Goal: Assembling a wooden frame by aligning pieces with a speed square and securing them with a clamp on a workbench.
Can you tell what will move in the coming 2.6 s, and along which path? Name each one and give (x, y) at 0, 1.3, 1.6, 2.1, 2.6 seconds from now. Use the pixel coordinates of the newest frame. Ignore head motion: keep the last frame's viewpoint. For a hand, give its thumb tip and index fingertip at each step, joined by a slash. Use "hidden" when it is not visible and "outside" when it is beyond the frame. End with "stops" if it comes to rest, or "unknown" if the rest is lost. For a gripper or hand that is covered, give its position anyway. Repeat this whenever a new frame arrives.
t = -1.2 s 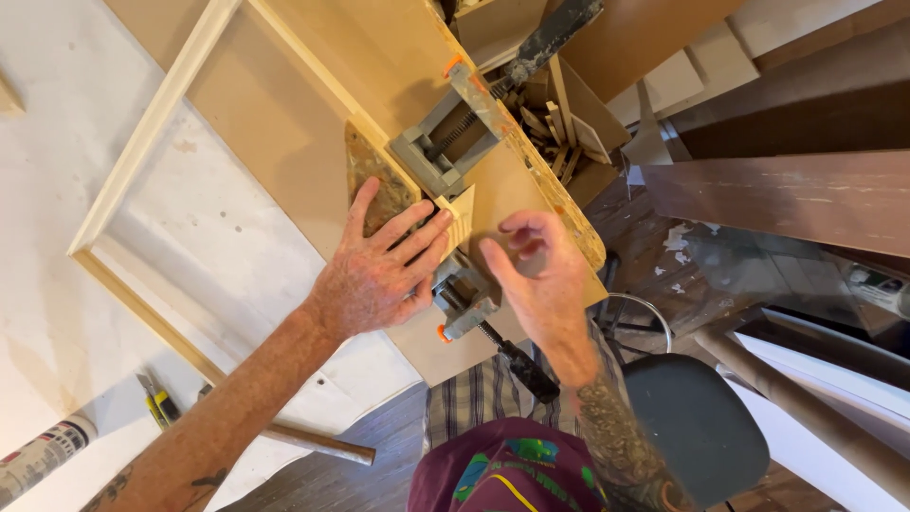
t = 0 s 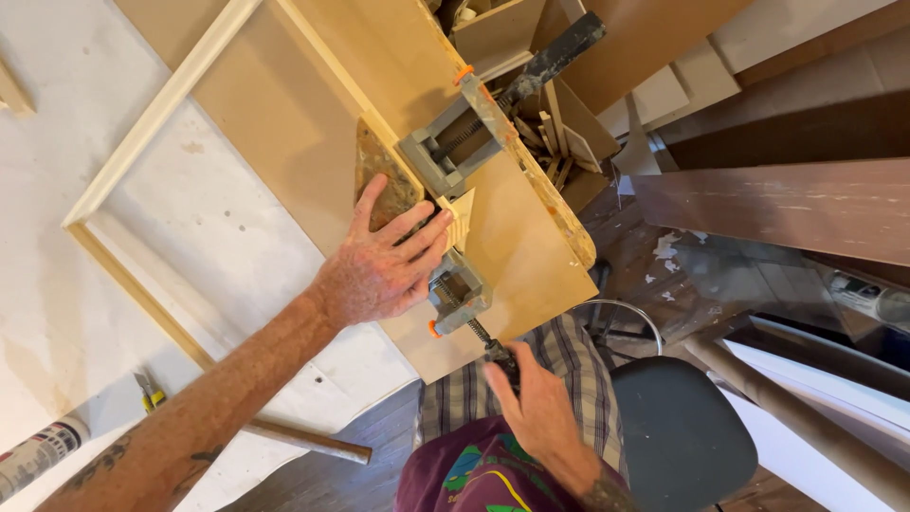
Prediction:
gray metal clamp with black handle: (465, 306) (473, 329) stops
left hand: (429, 259)/(444, 234) (437, 284)/(456, 263) (439, 282)/(454, 260) (451, 287)/(454, 257) (452, 292)/(452, 264)
right hand: (489, 366)/(496, 355) (506, 298)/(491, 261) (512, 282)/(482, 258) (475, 247)/(504, 230) (481, 243)/(498, 225)

